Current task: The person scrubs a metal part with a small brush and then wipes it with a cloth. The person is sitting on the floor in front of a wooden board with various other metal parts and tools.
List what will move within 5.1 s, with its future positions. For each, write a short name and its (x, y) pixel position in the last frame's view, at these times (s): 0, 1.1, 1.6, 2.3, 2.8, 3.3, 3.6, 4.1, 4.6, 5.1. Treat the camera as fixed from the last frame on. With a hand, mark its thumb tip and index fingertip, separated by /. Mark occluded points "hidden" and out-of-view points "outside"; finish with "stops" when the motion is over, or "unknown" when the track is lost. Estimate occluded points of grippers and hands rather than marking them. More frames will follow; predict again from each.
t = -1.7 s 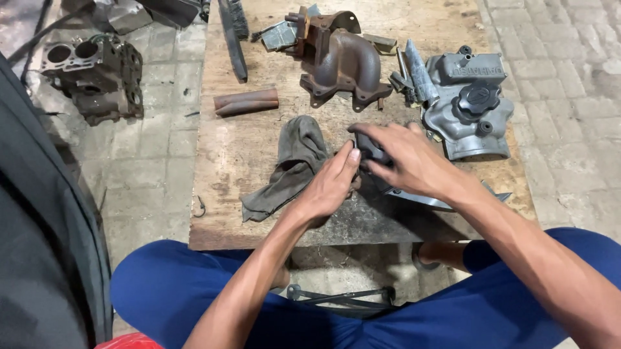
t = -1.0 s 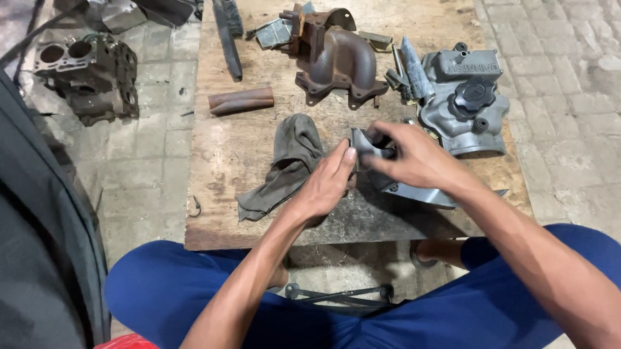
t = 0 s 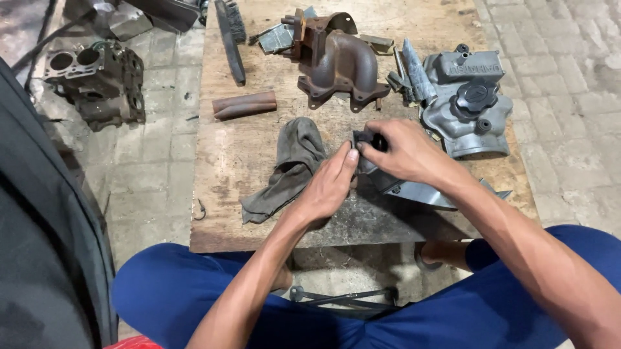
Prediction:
grey metal bracket: (382, 177) (381, 183) (375, 182) (388, 182) (387, 180) (386, 182) (385, 179) (364, 144) (363, 143) (383, 166)
small dark scrubbing pad: (367, 139) (367, 153) (363, 150) (367, 148) (368, 142) (368, 141) (370, 143) (377, 147) (374, 152) (418, 168)
left hand: (360, 150)/(357, 143) (354, 152)/(351, 147) (356, 154)/(362, 156) (357, 155)/(364, 152) (357, 154)/(363, 157) (357, 155)/(362, 151) (359, 154)/(358, 149) (356, 153)/(353, 146) stops
right hand: (364, 149)/(375, 146) (369, 170)/(384, 154) (364, 170)/(382, 152) (374, 164)/(372, 148) (368, 157)/(369, 139) (368, 157)/(371, 133) (378, 152)/(379, 133) (373, 160)/(379, 153) (373, 163)/(378, 149) (409, 166)/(407, 160)

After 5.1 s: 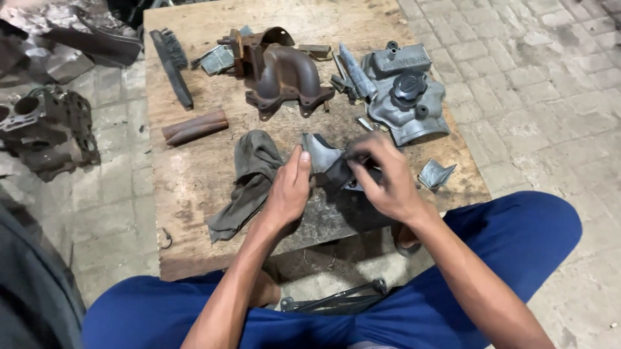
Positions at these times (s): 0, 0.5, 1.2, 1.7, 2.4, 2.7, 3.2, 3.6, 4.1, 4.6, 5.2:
small dark scrubbing pad: (357, 161) (347, 165) (344, 166) (342, 165) (348, 164) (344, 163) (347, 161) (346, 163) (350, 158) (348, 154) (342, 163)
right hand: (349, 161)/(346, 155) (343, 163)/(338, 159) (341, 166)/(337, 161) (341, 165)/(336, 161) (341, 158)/(339, 153) (332, 163)/(338, 157) (334, 163)/(344, 160) (331, 167)/(349, 167) (336, 157)/(351, 159) (339, 158)/(340, 142) (330, 168)/(334, 149)

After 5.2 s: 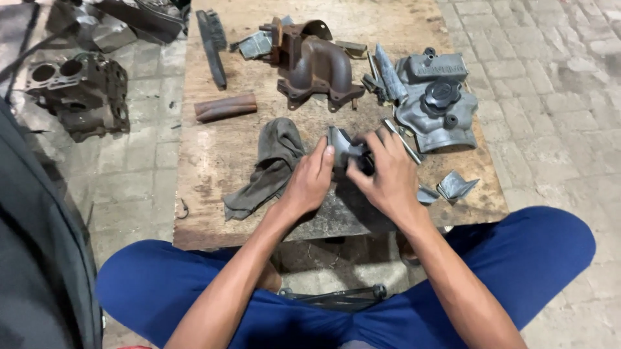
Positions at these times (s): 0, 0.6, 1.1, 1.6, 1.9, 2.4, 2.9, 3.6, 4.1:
grey metal bracket: (344, 152) (344, 153) (345, 151) (345, 153) (344, 152) (341, 151) (341, 152) (346, 157) (356, 173)
small dark scrubbing pad: (364, 160) (363, 158) (366, 159) (361, 163) (361, 166) (357, 154) (359, 154) (369, 154) (364, 143)
right hand: (351, 164)/(358, 145) (355, 158)/(357, 143) (353, 159)/(357, 138) (344, 167)/(352, 140) (343, 169)/(352, 141) (352, 158)/(351, 143) (354, 157)/(352, 144) (362, 149)/(356, 143) (357, 151)/(355, 138)

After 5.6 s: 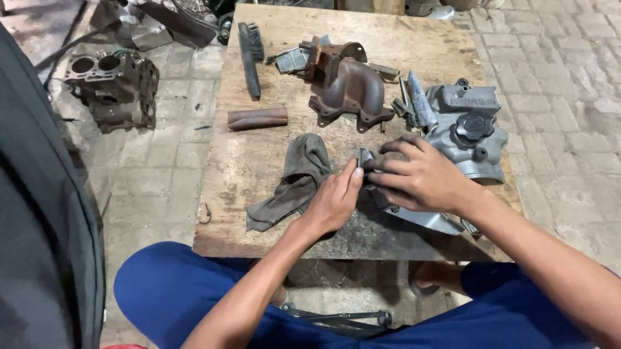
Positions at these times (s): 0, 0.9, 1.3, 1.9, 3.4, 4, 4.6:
grey metal bracket: (380, 197) (377, 197) (378, 194) (378, 193) (379, 192) (365, 165) (379, 196)
small dark scrubbing pad: (373, 172) (372, 175) (369, 170) (374, 176) (367, 158) (367, 173) (364, 159)
right hand: (379, 188)/(374, 178) (382, 193)/(374, 184) (381, 185)/(375, 175) (380, 194)/(385, 187) (380, 170)/(372, 162) (375, 188)/(369, 173) (371, 179)/(369, 168)

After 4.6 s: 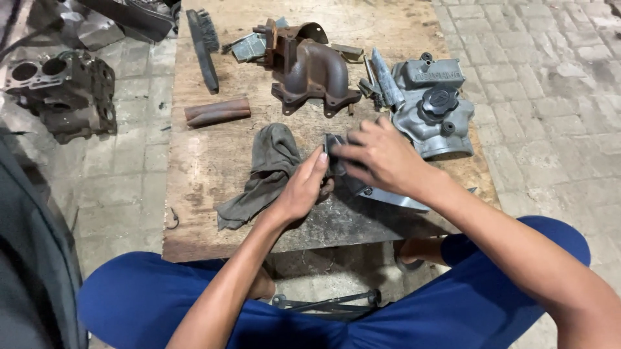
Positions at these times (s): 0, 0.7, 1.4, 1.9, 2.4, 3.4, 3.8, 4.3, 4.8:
grey metal bracket: (353, 182) (352, 181) (343, 173) (342, 165) (354, 182) (353, 180) stops
small dark scrubbing pad: (335, 146) (335, 144) (339, 160) (342, 162) (344, 146) (339, 147) (341, 151) (335, 154) (334, 158)
left hand: (324, 157)/(333, 137) (323, 157)/(322, 143) (324, 156)/(332, 148) (327, 155)/(330, 149) (328, 153)/(339, 151) (326, 155)/(338, 156) (324, 157)/(329, 143) (323, 156)/(332, 156) (325, 155)/(333, 164)
right hand: (344, 166)/(340, 155) (344, 161)/(343, 151) (340, 173)/(342, 163) (344, 177)/(344, 164) (348, 154)/(349, 144) (341, 146)/(341, 146) (346, 155)/(341, 146) (344, 163)/(336, 148) (348, 164)/(334, 149)

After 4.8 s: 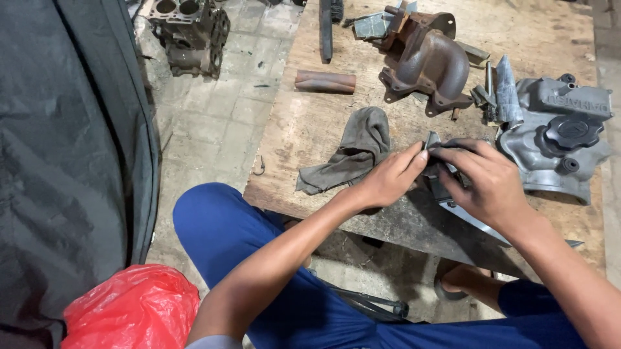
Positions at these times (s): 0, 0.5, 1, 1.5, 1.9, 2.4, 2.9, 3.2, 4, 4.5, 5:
small dark scrubbing pad: (434, 159) (435, 156) (439, 150) (433, 148) (437, 143) (445, 143) (433, 163) (432, 149) (437, 138) (439, 153) (484, 150)
left hand: (424, 153)/(425, 166) (421, 151)/(423, 164) (422, 150)/(431, 153) (420, 152)/(436, 141) (419, 149)/(433, 132) (427, 146)/(445, 132) (420, 149)/(430, 140) (421, 151)/(434, 134) (425, 151)/(438, 154) (422, 153)/(440, 143) (417, 152)/(413, 139)
right hand: (446, 170)/(438, 150) (444, 168)/(440, 147) (448, 161)/(446, 141) (442, 157)/(437, 142) (444, 154)/(443, 133) (438, 160)/(451, 142) (435, 182)/(438, 167) (432, 161)/(434, 149) (437, 146)/(440, 134) (440, 158)/(439, 156) (491, 170)/(497, 162)

